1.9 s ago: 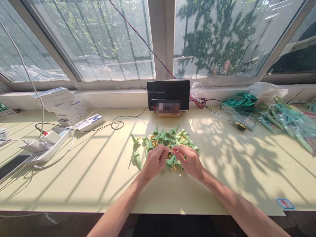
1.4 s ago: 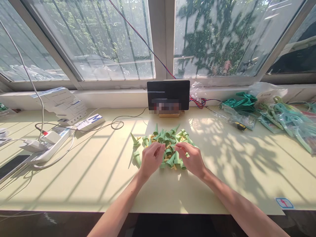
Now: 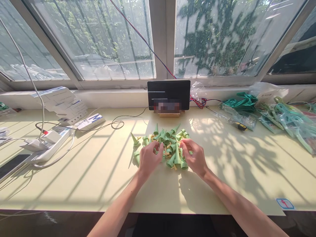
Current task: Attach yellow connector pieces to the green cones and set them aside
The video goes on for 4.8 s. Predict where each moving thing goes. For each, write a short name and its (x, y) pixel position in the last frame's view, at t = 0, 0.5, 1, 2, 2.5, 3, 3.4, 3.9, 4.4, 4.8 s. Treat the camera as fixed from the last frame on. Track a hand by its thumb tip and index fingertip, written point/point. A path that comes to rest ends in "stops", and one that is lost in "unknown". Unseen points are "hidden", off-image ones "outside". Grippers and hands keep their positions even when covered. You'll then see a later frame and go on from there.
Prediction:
left hand: (163, 145)/(160, 151) (160, 142)/(158, 146) (161, 143)/(159, 147) (163, 145)/(161, 148) (164, 145)/(163, 148) (169, 150)/(170, 139) stops
right hand: (182, 144)/(180, 145) (179, 148)/(178, 147) (176, 152)/(172, 151) (173, 154)/(170, 153) (175, 152)/(171, 151) (177, 150)/(174, 149) (177, 149)/(176, 151) (175, 151)/(173, 148) (176, 150)/(175, 156) (175, 152)/(174, 150)

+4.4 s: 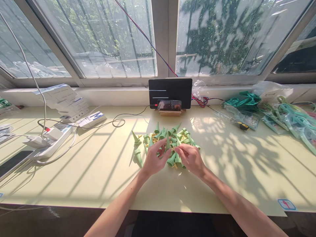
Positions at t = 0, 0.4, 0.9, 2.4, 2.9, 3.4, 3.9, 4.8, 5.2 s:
left hand: (170, 150)/(171, 138) (170, 148)/(170, 138) (170, 149)/(171, 139) (172, 150)/(171, 141) (172, 149)/(172, 147) (173, 150)/(171, 148) (172, 149)/(171, 147) (172, 150)/(171, 147) (172, 150)/(170, 143)

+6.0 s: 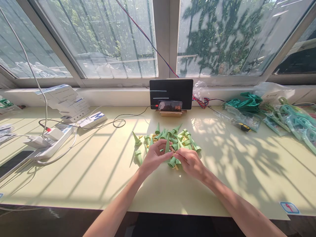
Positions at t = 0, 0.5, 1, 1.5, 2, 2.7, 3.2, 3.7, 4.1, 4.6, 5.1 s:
green paper cone: (167, 145) (166, 146) (167, 145) (168, 146) (168, 147) (162, 141) (160, 139) (162, 139) (157, 139) (144, 144) (128, 147)
left hand: (174, 152)/(172, 145) (173, 151)/(172, 145) (174, 152)/(172, 145) (174, 153)/(173, 146) (174, 154)/(173, 146) (169, 144)/(167, 140) (165, 141)/(164, 137) (164, 141)/(165, 137) (160, 140)/(162, 138) (147, 142)/(150, 138) (132, 142)/(128, 144)
right hand: (176, 154)/(178, 161) (176, 155)/(175, 156) (176, 155)/(176, 160) (176, 155)/(179, 162) (177, 154)/(179, 162) (180, 149)/(186, 160) (180, 149)/(186, 159) stops

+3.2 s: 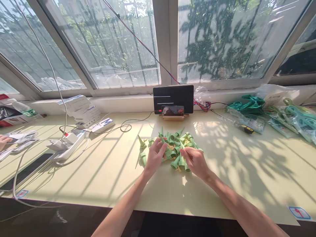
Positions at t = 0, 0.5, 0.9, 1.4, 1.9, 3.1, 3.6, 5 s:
green paper cone: (162, 140) (164, 140) (160, 140) (149, 144) (135, 148) (136, 145) stops
green paper cone: (144, 159) (144, 159) (144, 159) (144, 159) (144, 159) (146, 165) (154, 158) (155, 157)
left hand: (168, 143)/(167, 139) (167, 144)/(168, 139) (163, 142)/(166, 140) (152, 144)/(155, 140) (137, 145)/(134, 147) (145, 156)/(143, 153) (152, 150)/(148, 147) (183, 152)/(184, 150)
right hand: (182, 151)/(188, 161) (181, 150)/(187, 160) (181, 152)/(189, 162) (181, 152)/(187, 162) (180, 152)/(188, 162) (182, 150)/(191, 161) (182, 151)/(186, 161) (191, 142)/(190, 145)

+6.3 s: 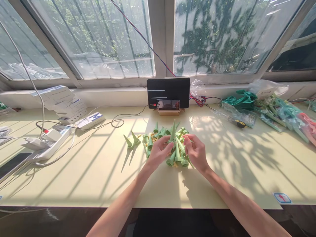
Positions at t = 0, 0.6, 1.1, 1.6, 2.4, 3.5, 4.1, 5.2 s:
green paper cone: (173, 134) (166, 130) (164, 130) (163, 131) (164, 131) (163, 130) (167, 131) (169, 134)
left hand: (175, 142)/(175, 139) (169, 139)/(168, 138) (169, 138)/(167, 137) (165, 139)/(165, 138) (166, 139)/(165, 137) (165, 138)/(166, 138) (173, 141)/(170, 136) (173, 143)/(169, 137)
right hand: (186, 138)/(183, 140) (193, 132)/(191, 134) (181, 138)/(181, 139) (174, 144)/(169, 149) (169, 143)/(167, 150) (179, 138)/(178, 141) (182, 138)/(177, 137) (179, 139)/(177, 139)

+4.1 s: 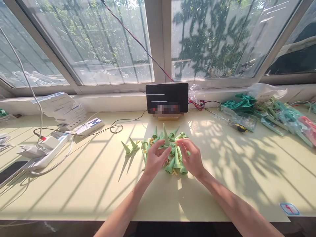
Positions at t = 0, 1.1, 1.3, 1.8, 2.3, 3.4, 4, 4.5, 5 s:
green paper cone: (166, 138) (168, 140) (168, 141) (169, 142) (170, 143) (169, 140) stops
right hand: (181, 145)/(177, 143) (178, 146)/(176, 145) (178, 146)/(176, 146) (178, 145)/(177, 149) (179, 144)/(180, 152) (177, 144)/(178, 150) (175, 146)/(177, 155) (176, 145)/(174, 145) (175, 147)/(174, 145)

